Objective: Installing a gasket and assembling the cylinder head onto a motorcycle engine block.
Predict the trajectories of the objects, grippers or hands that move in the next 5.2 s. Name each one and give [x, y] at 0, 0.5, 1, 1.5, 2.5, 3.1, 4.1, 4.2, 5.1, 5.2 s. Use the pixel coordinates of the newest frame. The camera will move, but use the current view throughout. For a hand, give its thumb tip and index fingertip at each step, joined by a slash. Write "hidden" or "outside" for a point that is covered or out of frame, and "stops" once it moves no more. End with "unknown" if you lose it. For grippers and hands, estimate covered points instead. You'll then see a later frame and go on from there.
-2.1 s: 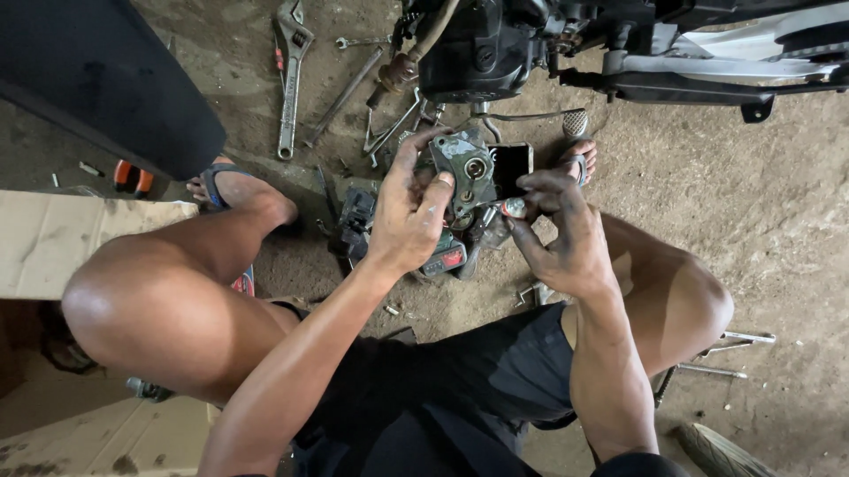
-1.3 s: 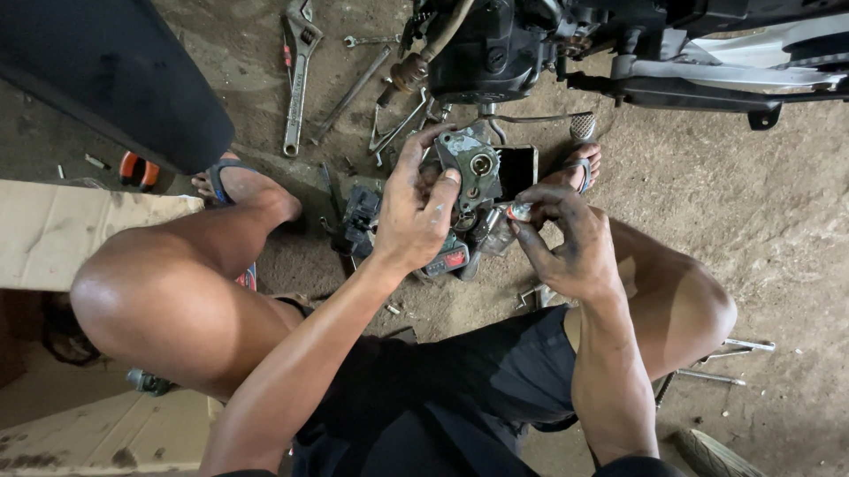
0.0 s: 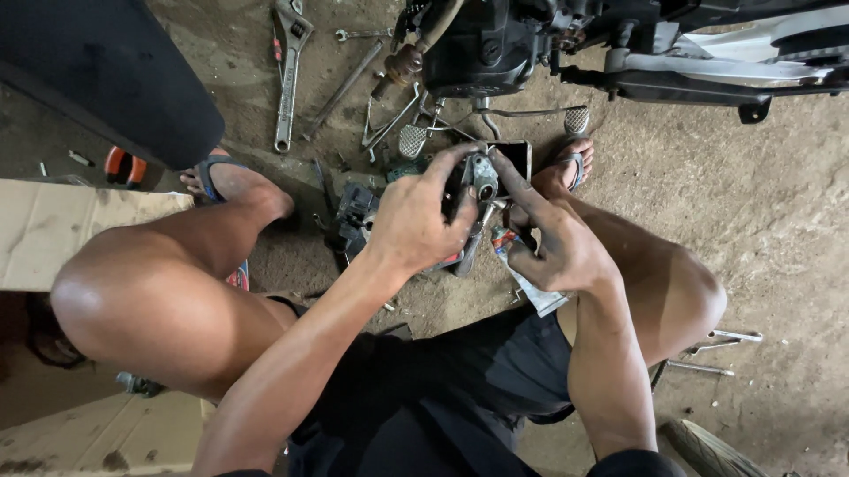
right hand: [516, 251]/[500, 161] [503, 249]/[498, 152] [509, 241]/[490, 167] [516, 246]/[495, 169] [515, 235]/[491, 164] [511, 243]/[486, 174] [511, 239]/[487, 179] [510, 238]/[487, 175] [516, 234]/[492, 172] [522, 229]/[499, 177]

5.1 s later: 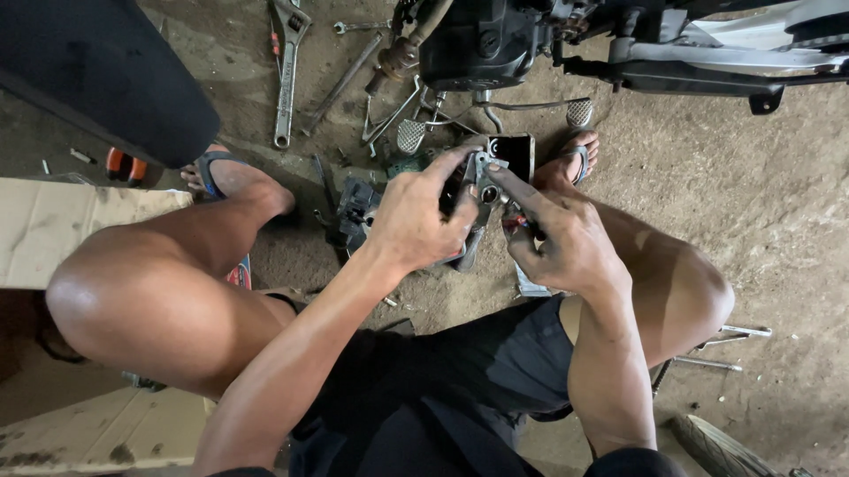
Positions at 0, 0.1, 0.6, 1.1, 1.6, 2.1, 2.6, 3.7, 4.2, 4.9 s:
small metal engine cover with green gasket: [486, 180] [487, 181] [485, 181] [478, 173] [465, 163] [459, 153] [456, 144] [440, 132] [432, 133] [441, 126]
silver and red sealant tube: [527, 268] [526, 267] [522, 271] [531, 274] [516, 273] [483, 277] [463, 281] [427, 259] [460, 226] [469, 218]
left hand: [473, 201]/[474, 157] [475, 202]/[480, 155] [475, 197]/[485, 151] [460, 180]/[470, 151] [449, 163]/[458, 137] [441, 158]/[446, 127] [436, 153]/[431, 134] [419, 137]/[415, 132] [423, 132]/[428, 131] [420, 134]/[425, 121]
right hand: [516, 233]/[491, 170] [523, 227]/[498, 175] [526, 232]/[500, 173] [533, 230]/[508, 181] [514, 234]/[491, 180] [498, 242]/[476, 197] [495, 242]/[475, 192] [482, 228]/[467, 181] [473, 233]/[451, 180] [489, 196]/[506, 180]

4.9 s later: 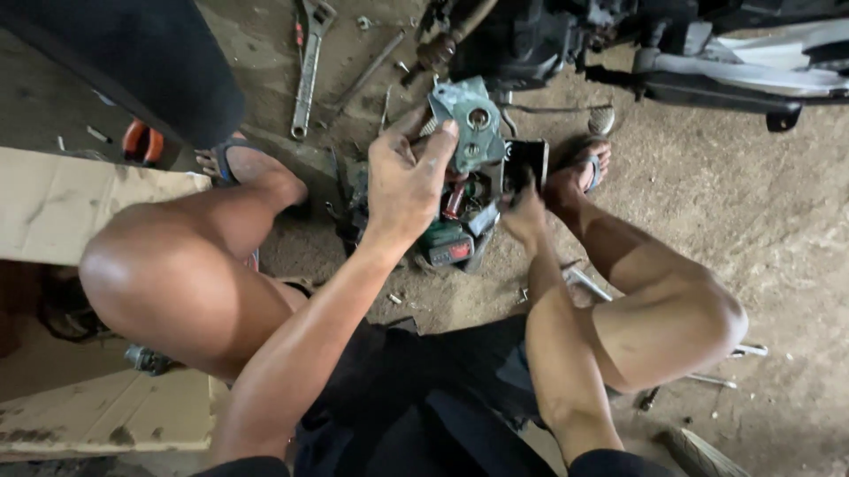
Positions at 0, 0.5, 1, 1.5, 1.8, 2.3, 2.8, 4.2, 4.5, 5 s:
small metal engine cover with green gasket: [470, 125] [458, 125] [450, 127] [476, 143] [484, 155] [490, 160] hidden hidden hidden hidden
left hand: [450, 131]/[453, 119] [446, 130]/[448, 117] [431, 132]/[427, 110] [466, 151]/[467, 118] [467, 151]/[471, 122] [436, 135]/[440, 127] [433, 121]/[441, 100] [438, 134]/[442, 109] [439, 135]/[444, 113] [443, 138]/[447, 114]
right hand: [500, 199]/[518, 184] [496, 205]/[503, 200] [501, 206]/[505, 207] [494, 174]/[502, 147] [484, 199]/[531, 120] [474, 191]/[550, 114] [388, 236]/[417, 186] [389, 223]/[411, 195] [391, 219]/[412, 194] [398, 211]/[415, 193]

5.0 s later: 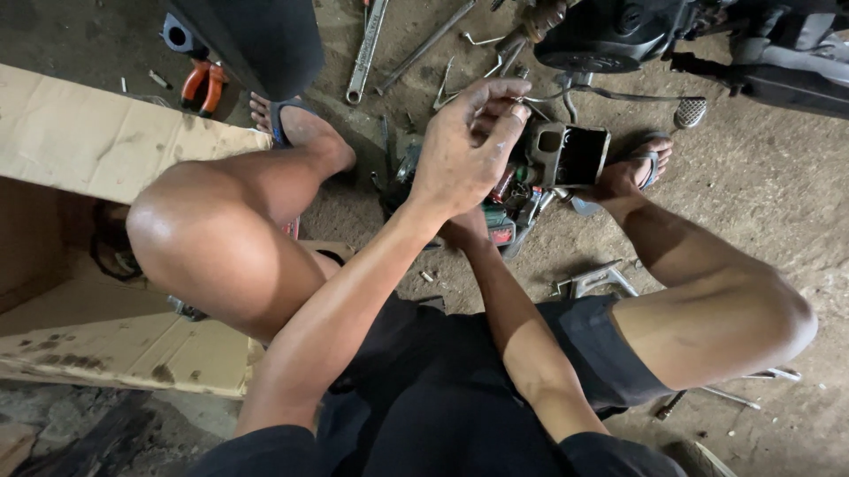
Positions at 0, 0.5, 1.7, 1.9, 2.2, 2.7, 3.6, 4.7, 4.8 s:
black finned cylinder head: [406, 170] [430, 177] [428, 178] [435, 167] [450, 175] [460, 183] [370, 104] [374, 110] [385, 98]
left hand: [523, 119]/[529, 94] [439, 200]/[403, 166] [448, 206]/[418, 175] [458, 197]/[423, 168] [464, 207]/[442, 168] [475, 226]/[451, 178] [406, 150]/[376, 107] [389, 157]/[377, 147] [400, 140]/[388, 128]
right hand: [437, 193]/[457, 177] [437, 203]/[454, 173] [437, 201]/[459, 173] [443, 190]/[459, 159] [456, 198]/[494, 148] [516, 212]/[555, 143] [427, 148]/[424, 137] [440, 167]/[441, 160] [460, 171]/[460, 167]

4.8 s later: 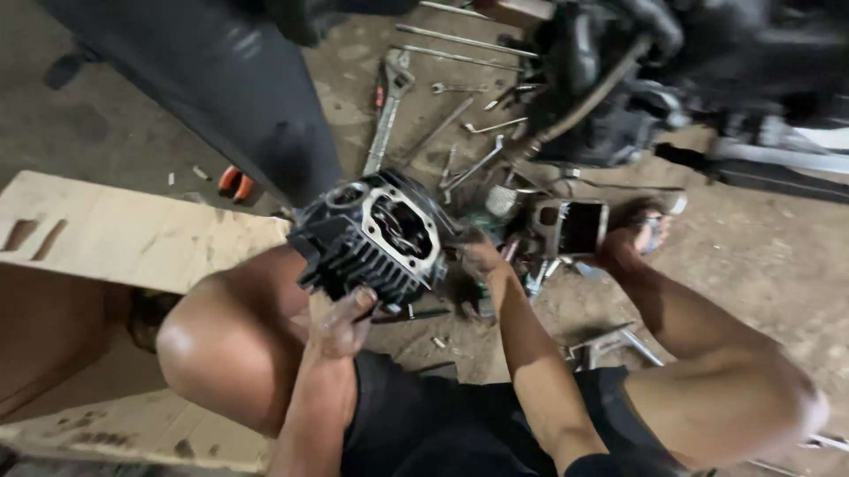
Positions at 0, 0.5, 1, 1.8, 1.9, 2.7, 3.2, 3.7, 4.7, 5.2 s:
black finned cylinder head: [373, 241] [430, 248] [472, 233] [479, 238] [481, 237] [478, 243] [482, 247] [490, 253] [511, 269] [511, 271]
small steel bolt: hidden [534, 288] [564, 318] [556, 294] [554, 292] [554, 282] [554, 289] hidden hidden hidden
small steel bolt: hidden hidden hidden hidden hidden hidden hidden [622, 272] [566, 280] [562, 275]
left hand: [386, 277]/[377, 261] [444, 272]/[419, 239] [499, 263]/[467, 230] [527, 291]/[465, 239] [524, 293]/[464, 239] [519, 291]/[463, 232] [526, 301]/[459, 235] [534, 305]/[470, 244] [544, 321]/[480, 262] [544, 322]/[479, 259]
right hand: [458, 255]/[458, 250] [531, 308]/[537, 281] [556, 325]/[567, 315] [552, 292]/[565, 286] [552, 287]/[569, 280] [552, 290]/[560, 275] [555, 290]/[563, 287] [617, 280]/[616, 264] [571, 284]/[577, 285] [563, 286]/[573, 287]

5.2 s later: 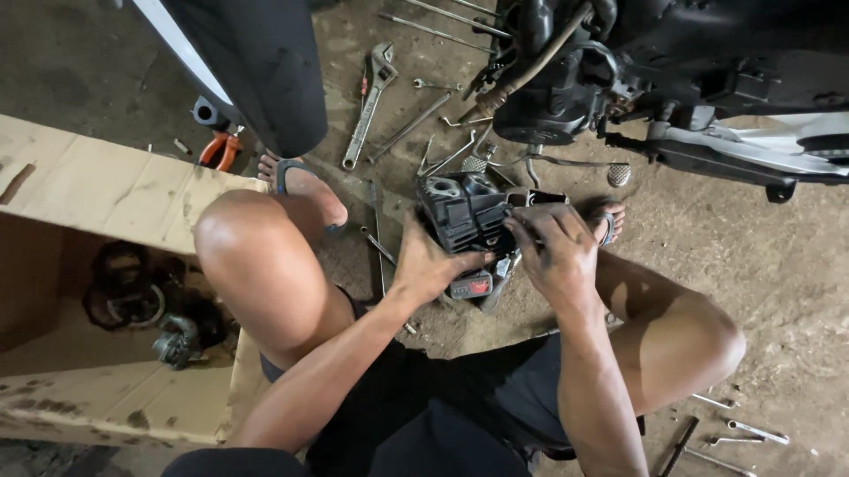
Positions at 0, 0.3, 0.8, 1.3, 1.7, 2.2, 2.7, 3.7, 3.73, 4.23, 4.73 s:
black finned cylinder head: [467, 213] [455, 211] [421, 194] [398, 183] [406, 178] [433, 167] [420, 167] [450, 217] [451, 217] [455, 224] [460, 224]
black T-handle socket wrench: [379, 248] [379, 248] hidden hidden hidden [446, 283] [639, 284] [727, 268] [727, 267] [699, 267] [646, 256]
left hand: [494, 255]/[440, 207] [485, 254]/[436, 208] [455, 236]/[414, 194] [420, 217]/[384, 188] [426, 214]/[401, 184] [456, 207]/[427, 155] [437, 200]/[422, 158] [466, 244]/[435, 211] [467, 244]/[442, 215] [471, 248]/[450, 220] [471, 250]/[464, 222]
right hand: [509, 220]/[517, 219] [502, 211]/[509, 213] [495, 196]/[509, 196] [418, 174]/[424, 166] [406, 217]/[402, 205] [448, 277]/[432, 272] [698, 302]/[665, 300] [743, 297]/[786, 299] [745, 299]/[785, 298] [726, 298]/[754, 299] [665, 281]/[731, 274]

